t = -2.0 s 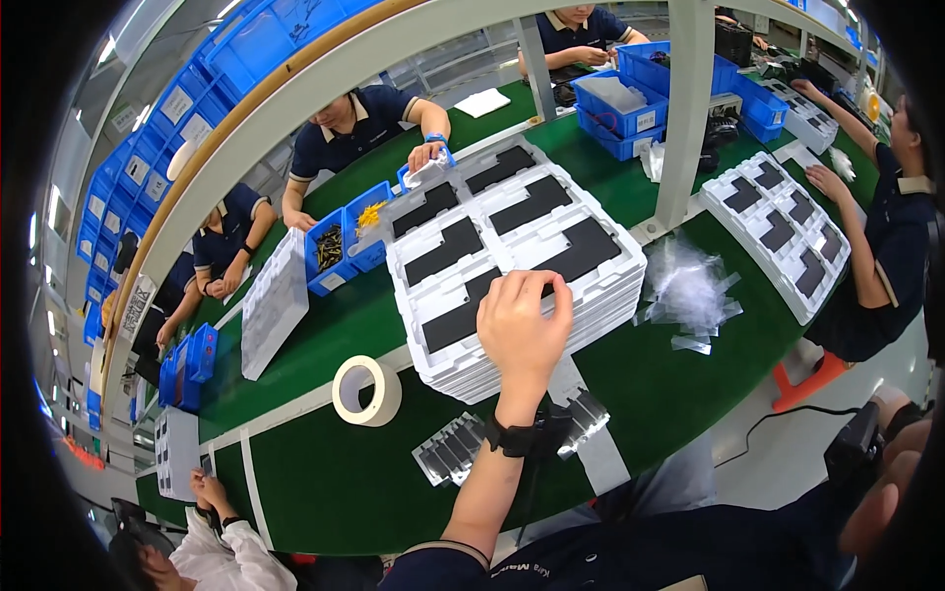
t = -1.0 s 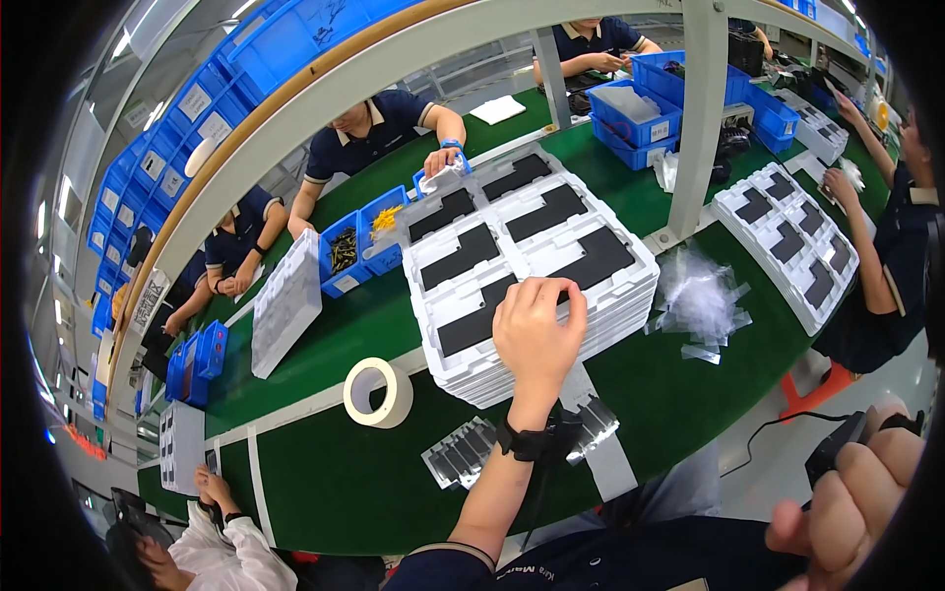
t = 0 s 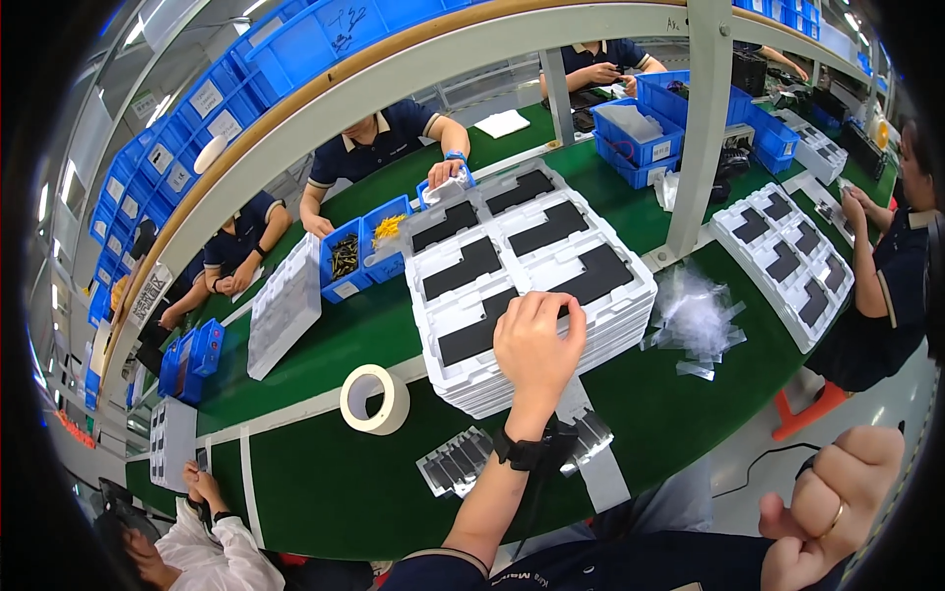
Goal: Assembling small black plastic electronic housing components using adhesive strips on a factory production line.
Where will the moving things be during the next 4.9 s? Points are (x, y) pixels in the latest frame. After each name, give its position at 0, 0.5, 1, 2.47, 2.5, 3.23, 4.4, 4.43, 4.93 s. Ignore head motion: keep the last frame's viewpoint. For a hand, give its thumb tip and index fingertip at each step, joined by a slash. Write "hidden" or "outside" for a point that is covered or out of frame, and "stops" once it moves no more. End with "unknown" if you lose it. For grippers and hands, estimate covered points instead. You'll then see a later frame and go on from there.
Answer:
black L-shaped plastic component: (446, 226) (446, 226) (446, 226) (428, 228) (431, 225) (482, 430) (549, 408) stops
clear film sheet with black adhesive strips: (586, 439) (586, 439) (586, 439) (586, 439) (586, 439) (567, 445) (574, 462) stops
right hand: (779, 478)/(806, 521) (685, 380)/(708, 384) (580, 367)/(585, 372) (543, 374)/(543, 375) (541, 376)/(541, 376) (583, 447)/(571, 420) (563, 398)/(558, 386) stops

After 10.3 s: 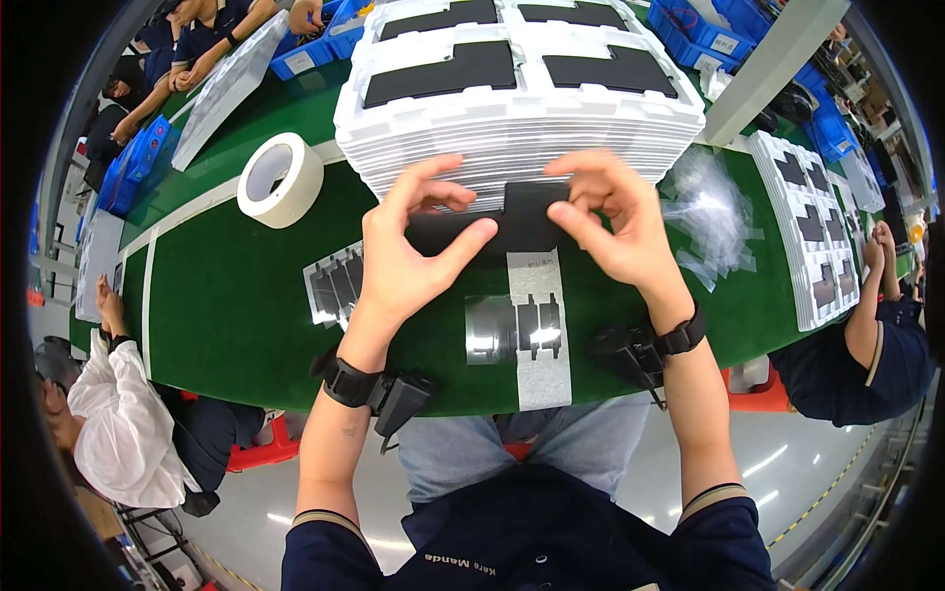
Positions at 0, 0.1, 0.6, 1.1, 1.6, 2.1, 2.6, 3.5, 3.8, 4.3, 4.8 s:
black L-shaped plastic component: (505, 228) (505, 215) (521, 258) (525, 250) (523, 250) (522, 250) (520, 250) (517, 250) (517, 250) (518, 249) hidden
left hand: (485, 221)/(473, 184) (477, 214)/(470, 188) (480, 237)/(491, 230) (486, 234)/(494, 229) (486, 236)/(491, 235) stops
right hand: (551, 216)/(541, 173) (560, 207)/(556, 160) (618, 245)/(571, 200) (626, 231)/(569, 194) (627, 234)/(563, 193) (621, 234)/(560, 183) (620, 229)/(549, 170) (615, 226)/(540, 162) stops

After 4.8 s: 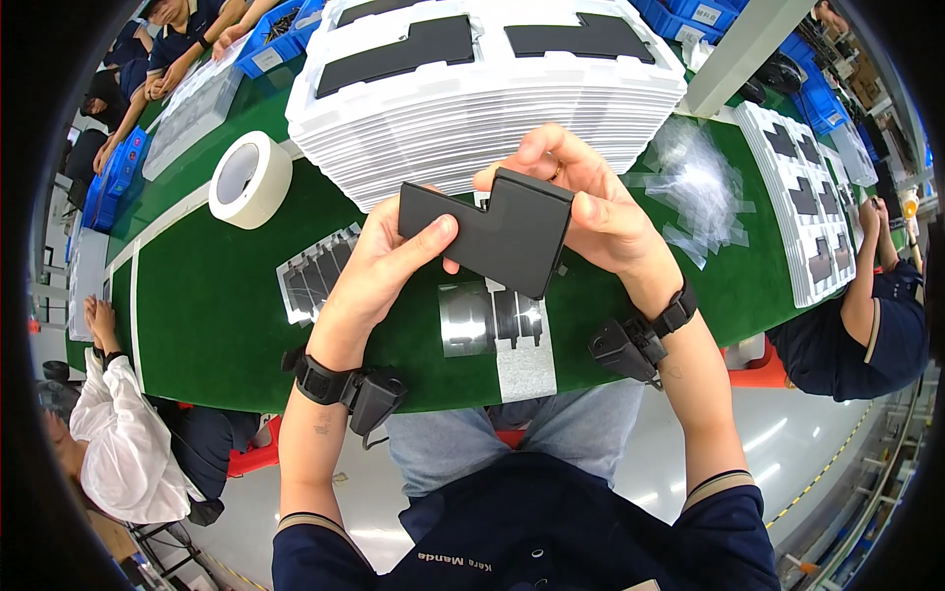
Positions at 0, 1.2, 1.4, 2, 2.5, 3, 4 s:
black L-shaped plastic component: hidden (519, 248) (568, 272) (596, 285) (575, 279) (580, 280) (567, 257)
clear film sheet with black adhesive strips: (490, 318) (490, 318) (490, 318) (491, 318) (490, 321) (490, 321) (524, 223)

